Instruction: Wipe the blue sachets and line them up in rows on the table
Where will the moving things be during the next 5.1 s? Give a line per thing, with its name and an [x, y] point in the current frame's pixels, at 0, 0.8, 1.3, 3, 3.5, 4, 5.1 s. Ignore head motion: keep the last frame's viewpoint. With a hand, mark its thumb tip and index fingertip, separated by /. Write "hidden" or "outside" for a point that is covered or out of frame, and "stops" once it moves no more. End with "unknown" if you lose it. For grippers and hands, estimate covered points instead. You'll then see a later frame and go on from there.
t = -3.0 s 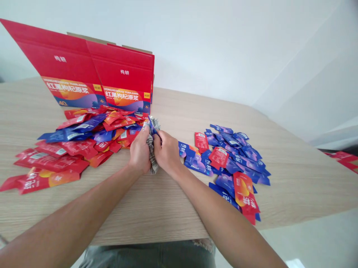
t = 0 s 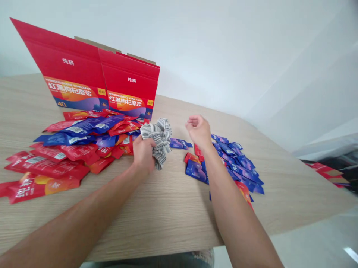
grey striped cloth: [158, 140] [160, 134] [152, 129] [157, 155] [163, 178] [163, 160] [167, 156]
blue sachet: [179, 144] [165, 168] hidden [164, 142] [114, 121] [110, 123] [110, 123]
red sachet: [192, 159] [192, 159] [192, 159] hidden hidden hidden [186, 149]
left hand: [157, 144]/[154, 136] [160, 138]/[161, 132] [148, 131]/[155, 132] [146, 133]/[158, 131] [157, 139]/[163, 143] [156, 139]/[163, 139] [159, 139]/[167, 136]
right hand: [185, 122]/[187, 118] [169, 127]/[166, 121] unknown

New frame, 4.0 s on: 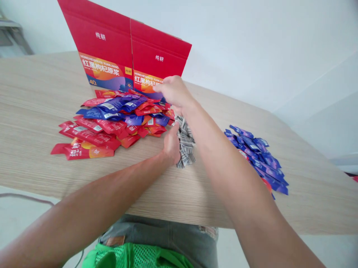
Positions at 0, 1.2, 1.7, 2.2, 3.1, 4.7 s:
grey striped cloth: [185, 143] [189, 140] [189, 140] [188, 145] [187, 154] [185, 155]
red sachet: hidden [208, 137] [203, 136] [189, 126] [194, 133] [185, 130]
right hand: [163, 91]/[163, 91] [202, 138]/[202, 129] [199, 138]/[199, 130] [182, 125]/[186, 114] [198, 126]/[199, 115] [179, 133]/[176, 123]

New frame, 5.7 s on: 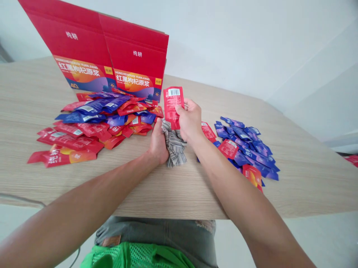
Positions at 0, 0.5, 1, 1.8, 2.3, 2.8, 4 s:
grey striped cloth: [175, 147] [171, 159] [174, 148] [176, 142] [174, 143] [168, 150] [169, 152]
red sachet: [174, 106] [114, 91] [112, 99] stops
red sachet: [208, 132] [208, 132] [208, 132] [198, 126] [183, 116] [165, 126] [161, 124]
left hand: [162, 117]/[179, 112] [168, 121]/[175, 125] [168, 120]/[175, 120] [170, 120]/[182, 119] [166, 119]/[180, 117] [160, 116]/[174, 117] [155, 114]/[174, 117]
right hand: [171, 100]/[171, 100] [118, 90]/[116, 88] [143, 98]/[139, 88] [199, 133]/[201, 127] [184, 125]/[183, 114] [166, 131]/[160, 121] [161, 131]/[156, 124]

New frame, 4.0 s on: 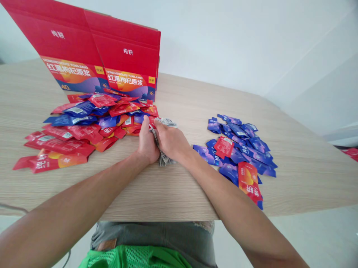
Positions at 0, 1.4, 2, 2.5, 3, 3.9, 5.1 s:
grey striped cloth: [163, 153] [163, 155] [168, 145] [166, 160] [167, 155] [173, 143] [167, 151]
red sachet: [153, 124] [154, 119] [166, 109] [117, 101] [116, 100] [113, 99] [113, 99]
blue sachet: [212, 147] [212, 147] hidden hidden hidden hidden [164, 124]
left hand: [147, 114]/[167, 116] [149, 114]/[166, 119] [151, 113]/[171, 110] [157, 118]/[168, 122] [162, 121]/[170, 120] [167, 123]/[179, 121] [153, 116]/[173, 115]
right hand: [154, 131]/[150, 124] [156, 130]/[151, 121] [172, 109]/[166, 104] [109, 96]/[114, 94] unknown

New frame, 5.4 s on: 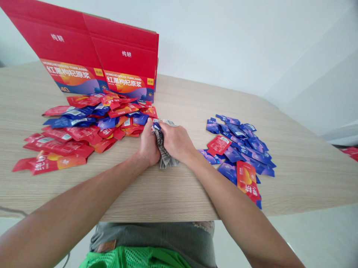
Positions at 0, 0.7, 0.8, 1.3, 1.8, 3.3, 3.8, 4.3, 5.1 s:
grey striped cloth: [165, 151] [164, 152] [165, 152] [166, 150] [164, 152] [168, 146] [167, 148] [163, 160] [171, 144]
blue sachet: [157, 127] [159, 126] [159, 128] [164, 124] [159, 126] [171, 116] [136, 97] [134, 98] [131, 99]
left hand: [153, 118]/[172, 119] [152, 117]/[170, 116] [151, 117]/[169, 116] [153, 117]/[173, 114] [151, 117]/[168, 113] [152, 115]/[173, 112] [154, 119]/[172, 118] [159, 121]/[167, 126] [160, 121]/[177, 120]
right hand: [163, 130]/[156, 124] [157, 132]/[159, 122] [156, 132]/[155, 124] [171, 119]/[164, 119] [158, 130]/[158, 124] [170, 107]/[169, 108] [127, 94]/[132, 90] unknown

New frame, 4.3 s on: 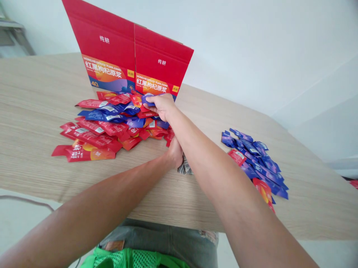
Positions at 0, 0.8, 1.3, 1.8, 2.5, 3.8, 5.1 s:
grey striped cloth: [185, 165] [192, 150] [192, 150] [191, 150] [186, 155] stops
red sachet: [237, 156] [237, 156] [237, 156] [227, 155] [198, 134] [194, 134] [193, 132]
left hand: [185, 127]/[194, 133] [185, 127]/[201, 128] [185, 127]/[199, 128] [186, 127]/[200, 128] [183, 123]/[198, 125] [181, 124]/[198, 123] [175, 121]/[194, 118]

